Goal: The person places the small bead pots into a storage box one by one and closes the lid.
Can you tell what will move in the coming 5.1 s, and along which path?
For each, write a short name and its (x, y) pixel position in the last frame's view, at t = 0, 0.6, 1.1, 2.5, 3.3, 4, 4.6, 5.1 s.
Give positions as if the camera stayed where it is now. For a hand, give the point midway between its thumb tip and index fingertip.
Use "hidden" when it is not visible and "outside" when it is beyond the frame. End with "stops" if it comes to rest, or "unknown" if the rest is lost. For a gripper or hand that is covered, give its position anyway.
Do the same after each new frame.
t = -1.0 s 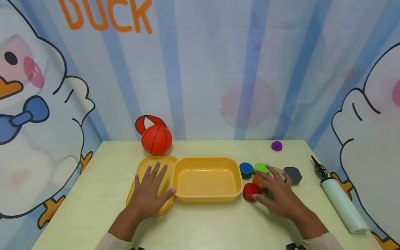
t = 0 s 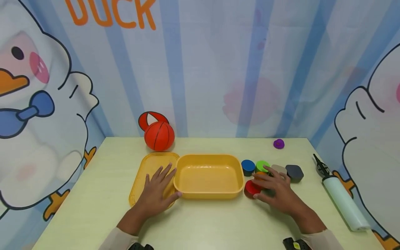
red round bead pot: (252, 188) (252, 188) (252, 188) (253, 187) (256, 177) (245, 168) (230, 165) (214, 165)
right hand: (248, 183) (248, 185) (248, 185) (249, 184) (252, 174) (242, 167) (227, 164) (213, 162)

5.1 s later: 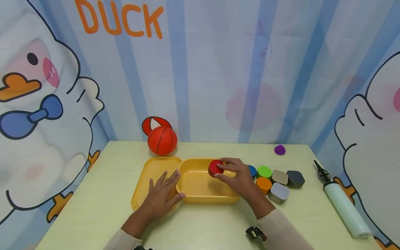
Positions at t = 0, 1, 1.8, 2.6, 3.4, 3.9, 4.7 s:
red round bead pot: (216, 169) (198, 173) (189, 174) stops
right hand: (215, 166) (196, 169) (189, 171) (189, 170) (194, 166) (206, 161) (239, 158)

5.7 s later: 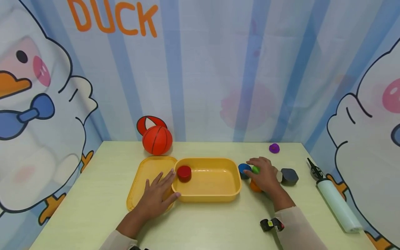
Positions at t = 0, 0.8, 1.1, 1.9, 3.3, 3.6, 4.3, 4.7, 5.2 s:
blue round bead pot: (244, 171) (244, 170) (245, 170) (247, 162) (228, 161) (217, 164) (201, 171) (196, 177) (193, 182)
right hand: (242, 163) (241, 167) (241, 166) (244, 159) (226, 160) (216, 162) (202, 168) (195, 173) (192, 178)

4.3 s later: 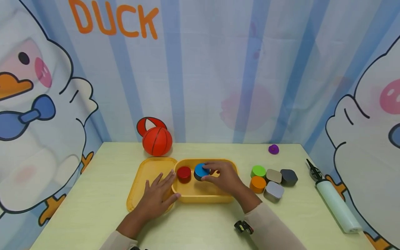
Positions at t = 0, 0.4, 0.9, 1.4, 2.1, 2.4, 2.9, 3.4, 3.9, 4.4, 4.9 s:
blue round bead pot: (201, 172) (195, 178) (193, 183) (192, 185) (190, 186) (187, 186) (183, 186) stops
right hand: (202, 169) (195, 174) (192, 179) (192, 181) (194, 180) (192, 181) (190, 181) (196, 178) (207, 172) (219, 170) (232, 170)

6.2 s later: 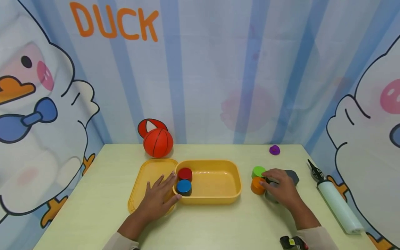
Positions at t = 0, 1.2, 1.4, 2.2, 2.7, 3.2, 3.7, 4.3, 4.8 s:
orange round bead pot: (258, 185) (259, 185) (259, 186) (258, 182) (255, 178) (248, 171) (237, 169) (223, 169) (212, 169)
right hand: (256, 175) (255, 180) (254, 180) (254, 178) (252, 175) (245, 169) (234, 167) (222, 168) (212, 167)

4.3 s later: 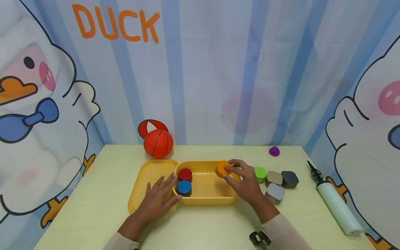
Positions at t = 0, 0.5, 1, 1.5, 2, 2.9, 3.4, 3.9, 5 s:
orange round bead pot: (223, 169) (212, 170) (206, 170) (202, 174) stops
right hand: (222, 169) (212, 168) (205, 167) (201, 170) (200, 170) (200, 171) (200, 171) (206, 167) (228, 163)

